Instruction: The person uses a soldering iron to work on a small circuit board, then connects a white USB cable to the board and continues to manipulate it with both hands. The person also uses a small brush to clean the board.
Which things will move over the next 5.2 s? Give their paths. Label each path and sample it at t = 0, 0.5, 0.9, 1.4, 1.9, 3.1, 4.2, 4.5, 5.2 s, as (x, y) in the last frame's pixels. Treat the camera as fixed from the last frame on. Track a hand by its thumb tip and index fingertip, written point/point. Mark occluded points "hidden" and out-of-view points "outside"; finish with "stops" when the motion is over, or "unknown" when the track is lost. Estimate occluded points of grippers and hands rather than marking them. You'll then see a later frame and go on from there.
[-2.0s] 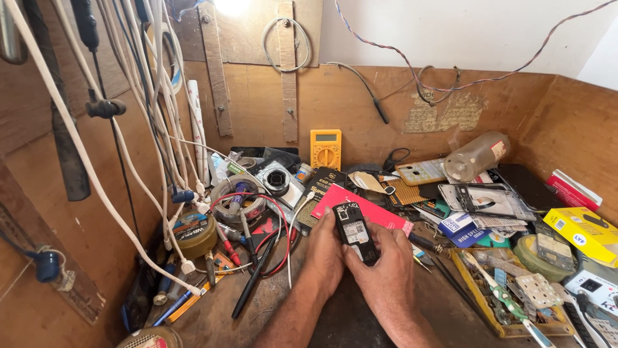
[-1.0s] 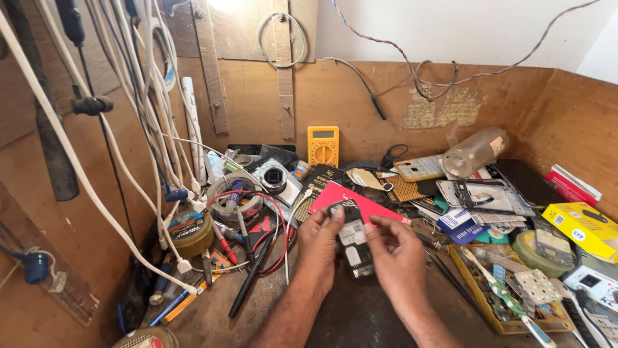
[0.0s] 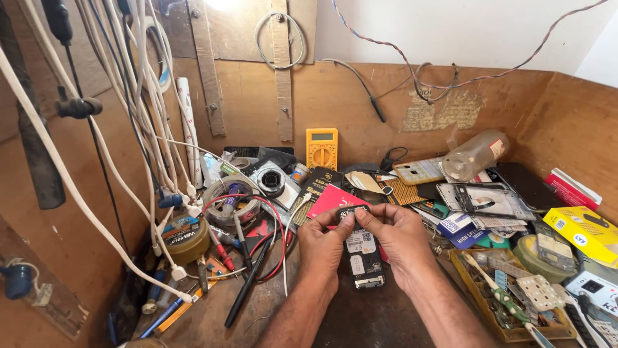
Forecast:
small black phone body with circuit board: (361, 247) (360, 246) (355, 237) (351, 243) (361, 245) (349, 230) (350, 235) (348, 235) (353, 241)
black plastic phone back frame: (361, 246) (360, 245) (355, 236) (351, 242) (361, 244) (350, 229) (358, 231) (371, 220) hidden
left hand: (353, 218)/(354, 209) (345, 216)/(347, 212) (323, 210)/(336, 214) (336, 212)/(338, 208) (350, 216)/(352, 208) (331, 208)/(339, 195) (340, 213)/(341, 196) (330, 210)/(343, 201) (334, 213)/(353, 210)
right hand: (360, 213)/(362, 212) (361, 219)/(361, 217) (352, 246)/(367, 226) (362, 227)/(360, 223) (359, 215)/(357, 210) (362, 233)/(368, 236) (377, 230)/(383, 235) (387, 226)/(393, 231) (373, 221)/(378, 215)

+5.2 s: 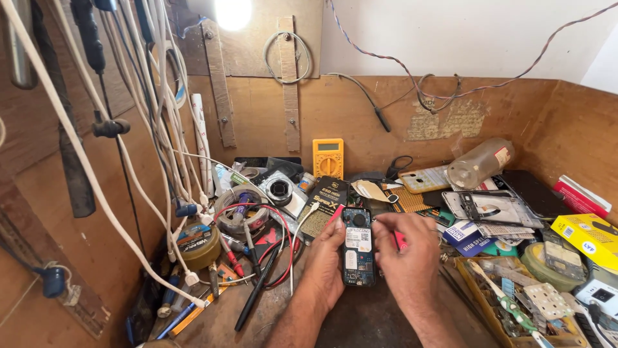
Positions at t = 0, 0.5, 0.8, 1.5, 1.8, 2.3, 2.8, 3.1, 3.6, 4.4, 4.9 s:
small black phone body with circuit board: (357, 247) (360, 250) (360, 250) (357, 249) (344, 237) (340, 235) (344, 237) (345, 235) stops
black plastic phone back frame: hidden hidden hidden hidden (376, 235) (378, 240) (373, 230) (349, 235) stops
left hand: (338, 220)/(357, 217) (349, 222)/(363, 220) (348, 223)/(362, 219) (341, 222)/(358, 220) (319, 215)/(341, 213) (315, 217)/(335, 212) (326, 221)/(331, 207) (325, 222)/(334, 210) stops
right hand: (376, 227)/(381, 222) (365, 229)/(370, 215) (368, 227)/(372, 215) (377, 222)/(380, 208) (380, 251)/(395, 238) (369, 263)/(397, 244) (365, 245)/(387, 226) (344, 255)/(365, 229) stops

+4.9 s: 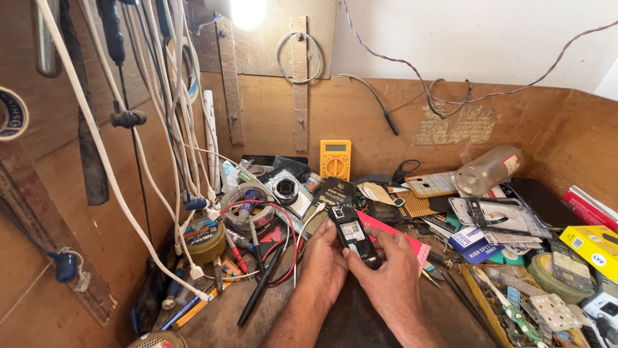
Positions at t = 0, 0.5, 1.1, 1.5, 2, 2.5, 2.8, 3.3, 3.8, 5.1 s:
small black phone body with circuit board: (354, 237) (355, 237) (355, 239) (364, 250) (368, 252) (365, 253) (383, 241) (390, 239) (389, 239) (367, 255)
black plastic phone back frame: (355, 237) (355, 237) (355, 239) (364, 249) (368, 251) (365, 252) (383, 240) (390, 238) (389, 238) (367, 254)
left hand: (329, 220)/(344, 211) (328, 221)/(345, 211) (339, 220)/(346, 212) (355, 229)/(359, 214) (367, 223)/(369, 212) (370, 225)/(370, 211) (385, 241)/(384, 226) (381, 257)/(384, 242) (387, 264)/(388, 243) (374, 224)/(375, 219)
right hand: (347, 254)/(367, 229) (347, 256)/(366, 228) (346, 261)/(366, 230) (373, 224)/(373, 217) (375, 226)/(377, 220) (378, 226)/(377, 217) (405, 216)/(402, 209) (417, 216)/(415, 209) (415, 217)/(415, 213) (381, 232)/(386, 222)

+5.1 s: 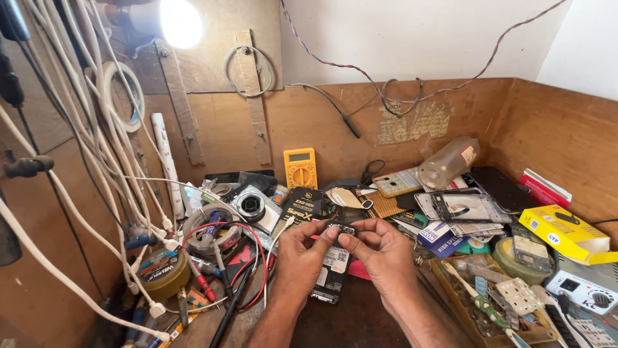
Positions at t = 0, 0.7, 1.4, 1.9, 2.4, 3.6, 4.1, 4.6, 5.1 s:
small black phone body with circuit board: (333, 264) (337, 264) (330, 282) (328, 283) (330, 284) (331, 287) (330, 287) stops
black plastic phone back frame: (333, 263) (336, 263) (330, 281) (328, 282) (330, 283) (331, 286) (330, 286) stops
flat pink RAJ packet: (355, 263) (355, 263) (355, 263) (355, 263) (346, 253) (392, 212) stops
small yellow screwdriver: hidden hidden hidden hidden hidden (376, 225) (365, 207) (355, 219) (353, 221)
left hand: (336, 232)/(338, 226) (340, 233)/(337, 224) (342, 255)/(342, 246) (341, 256)/(339, 246) (342, 257)/(342, 246) (345, 264)/(347, 250) (342, 260)/(344, 247) (342, 260)/(341, 245) (341, 258)/(341, 243)
right hand: (344, 239)/(349, 227) (346, 238)/(350, 235) (405, 217)/(398, 218) (416, 251)/(422, 250) (373, 253)/(380, 232) (385, 231)/(391, 231) (357, 209)/(369, 194) (350, 226)/(367, 189) (347, 229)/(360, 194)

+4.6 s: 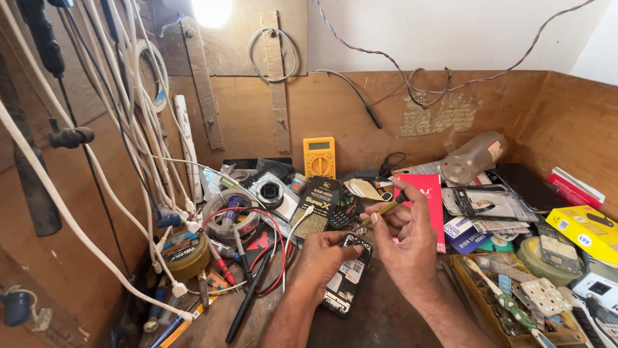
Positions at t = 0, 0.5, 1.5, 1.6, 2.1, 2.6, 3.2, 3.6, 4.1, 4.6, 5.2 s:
small yellow screwdriver: (380, 211) (378, 213) (367, 207) (363, 207) (356, 220) (350, 226) (345, 223) (351, 215) (347, 226) stops
left hand: (361, 252)/(361, 237) (361, 251)/(360, 235) (360, 251)/(358, 239) (359, 251)/(358, 239) (360, 250)/(359, 239) (360, 251)/(358, 239) (355, 247)/(353, 243) (353, 249)/(349, 244) (355, 250)/(352, 247) stops
right hand: (374, 218)/(394, 181) (371, 221)/(386, 185) (351, 216)/(365, 201) (355, 215)/(364, 199) (362, 217)/(363, 209) (350, 220)/(360, 209) (348, 218)/(368, 211) (353, 221)/(352, 215) (350, 223)/(357, 213) stops

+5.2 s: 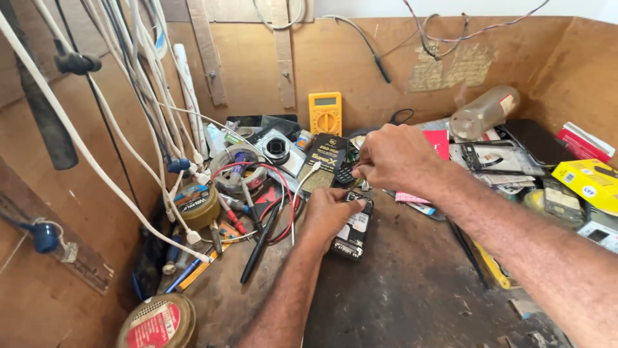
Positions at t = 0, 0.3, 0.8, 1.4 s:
small yellow screwdriver: (358, 180) (363, 173) (359, 177) (397, 141)
right hand: (362, 175)/(367, 167) (370, 176)/(365, 171) (362, 177)/(364, 166) (390, 148)/(391, 145)

